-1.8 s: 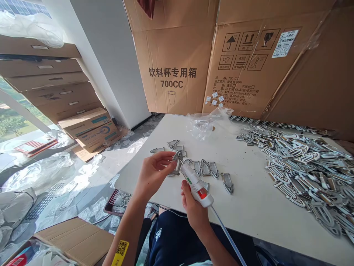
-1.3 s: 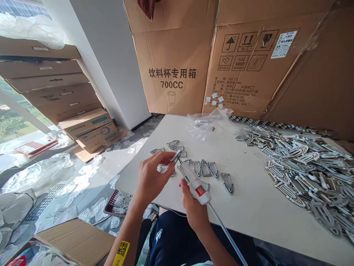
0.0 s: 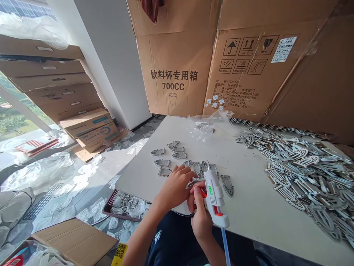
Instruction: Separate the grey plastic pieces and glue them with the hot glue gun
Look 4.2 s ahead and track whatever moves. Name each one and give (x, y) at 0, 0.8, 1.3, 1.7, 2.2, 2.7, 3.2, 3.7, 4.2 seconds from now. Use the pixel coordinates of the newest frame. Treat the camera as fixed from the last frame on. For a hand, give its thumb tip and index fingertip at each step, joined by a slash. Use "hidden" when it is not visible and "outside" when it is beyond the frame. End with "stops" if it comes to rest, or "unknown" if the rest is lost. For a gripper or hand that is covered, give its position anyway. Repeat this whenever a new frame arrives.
white hot glue gun: (214, 193) (202, 186) (203, 187) (204, 188) (203, 184) (206, 188) (199, 187) stops
grey plastic piece: (194, 183) (188, 159) (188, 160) (187, 160) (185, 160) (176, 151) (177, 157) (181, 159) (180, 159)
left hand: (193, 184)/(198, 184) (190, 164)/(189, 166) (189, 166)/(187, 169) (190, 166)/(188, 168) (185, 164)/(185, 164) (179, 155)/(177, 157) (180, 157)/(177, 157) (184, 160)/(179, 159) (182, 161)/(178, 159)
right hand: (197, 187)/(194, 191) (190, 184)/(187, 192) (191, 181)/(188, 193) (192, 181)/(188, 193) (191, 180)/(187, 189) (190, 183)/(185, 188) (185, 186)/(183, 190) (186, 185)/(183, 192) (186, 184)/(185, 193)

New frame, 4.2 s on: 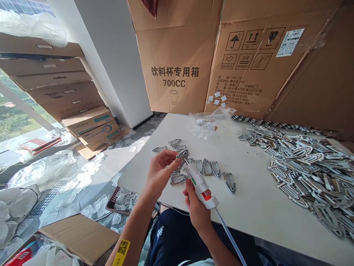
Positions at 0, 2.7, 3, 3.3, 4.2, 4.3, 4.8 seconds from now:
white hot glue gun: (199, 183) (165, 242) hidden hidden hidden (208, 183) (205, 181)
grey plastic piece: (229, 182) (228, 188) (225, 195) (215, 188) (187, 167) (184, 154) (187, 157)
left hand: (184, 158)/(179, 156) (218, 195)/(235, 193) (217, 199)/(232, 196) (214, 201)/(224, 190) (193, 170)/(188, 170) (187, 160)/(183, 160) (190, 162)/(186, 161)
right hand: (187, 181)/(186, 190) (162, 223)/(156, 229) unknown

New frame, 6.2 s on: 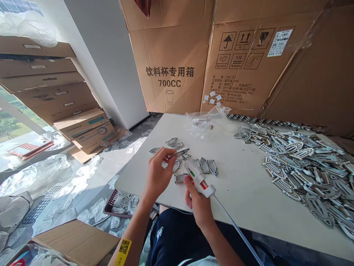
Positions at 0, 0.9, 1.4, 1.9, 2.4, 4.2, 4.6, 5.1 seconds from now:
white hot glue gun: (197, 178) (197, 183) (199, 183) (200, 183) (200, 184) (196, 181) (207, 180) (217, 189)
grey plastic piece: (179, 153) (176, 162) (176, 166) (172, 168) (173, 168) (171, 159) (141, 164) (144, 165)
left hand: (176, 155)/(177, 155) (181, 158)/(176, 152) (181, 159)/(176, 153) (181, 159)/(175, 152) (182, 161)/(177, 154) (176, 157)/(171, 156) (144, 162)/(142, 158) (195, 173)/(201, 167)
right hand: (187, 177)/(185, 181) (184, 182)/(185, 188) (186, 182)/(186, 195) (187, 180)/(187, 193) (186, 181)/(189, 197) (186, 180)/(186, 188) (194, 179)/(192, 182) (199, 181)/(198, 185)

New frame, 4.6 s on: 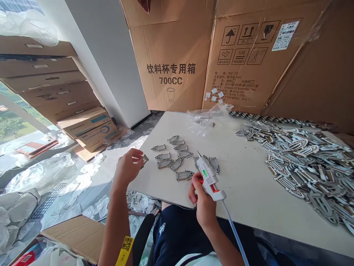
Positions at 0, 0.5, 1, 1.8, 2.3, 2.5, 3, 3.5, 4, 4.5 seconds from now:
white hot glue gun: (209, 177) (218, 186) (219, 188) (204, 180) (204, 180) (205, 181) (205, 182) (205, 182) (201, 178) (203, 180)
grey plastic piece: (197, 163) (197, 163) (200, 170) (185, 151) (186, 155) (186, 155) (186, 155) (185, 156) (172, 151) (181, 152)
left hand: (145, 159)/(143, 156) (196, 170)/(203, 164) (202, 176)/(207, 167) (188, 157)/(184, 146) (190, 159)/(187, 149) (190, 159)/(187, 149) (190, 160)/(187, 150) (189, 160)/(187, 149) (177, 151)/(170, 142) (184, 153)/(181, 151)
right hand: (195, 176)/(193, 180) (200, 178)/(199, 182) (201, 179)/(199, 183) (190, 177)/(187, 186) (189, 177)/(189, 188) (190, 177)/(188, 186) (189, 177)/(190, 190) (190, 177)/(191, 192) (188, 177)/(181, 180) (187, 180)/(187, 190)

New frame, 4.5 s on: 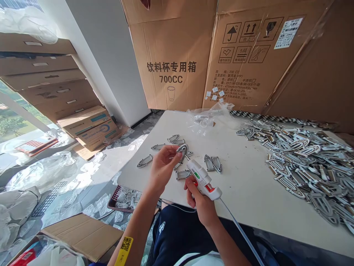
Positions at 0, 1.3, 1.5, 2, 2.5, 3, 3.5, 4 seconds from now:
white hot glue gun: (203, 180) (201, 178) (201, 178) (217, 178) (222, 185) (221, 184) (214, 181) (204, 180)
grey plastic piece: (181, 151) (178, 154) (150, 153) (155, 167) (153, 170) stops
grey plastic piece: (209, 163) (209, 163) (209, 163) (209, 163) (209, 163) (199, 168) (189, 163) (181, 152)
left hand: (185, 153)/(181, 150) (179, 155)/(181, 152) (151, 154)/(150, 151) (156, 164)/(159, 162) (207, 184)/(215, 176) (198, 174)/(202, 165) (194, 164)/(196, 159) (186, 156)/(184, 151)
right hand: (187, 179)/(187, 189) (188, 175)/(182, 179) (187, 177)/(181, 180) (199, 173)/(198, 178) (202, 177)/(200, 186) (201, 176)/(199, 185) (197, 176)/(195, 181) (189, 177)/(188, 189)

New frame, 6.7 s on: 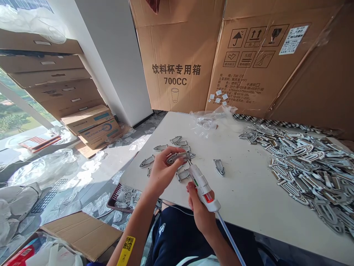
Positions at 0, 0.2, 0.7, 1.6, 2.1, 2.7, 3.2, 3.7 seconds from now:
white hot glue gun: (203, 188) (203, 188) (203, 189) (208, 189) (214, 185) (222, 200) (223, 203) (221, 199)
grey plastic piece: (178, 157) (178, 158) (177, 159) (169, 159) (166, 178) stops
grey plastic piece: (220, 167) (220, 167) (220, 167) (220, 167) (220, 167) (220, 167) (213, 170) (208, 178)
left hand: (186, 157)/(185, 152) (187, 157)/(186, 154) (187, 158)/(185, 155) (173, 161)/(175, 154) (168, 183)/(169, 175) (213, 184)/(223, 174) (211, 182)/(220, 178) (206, 180)/(218, 175)

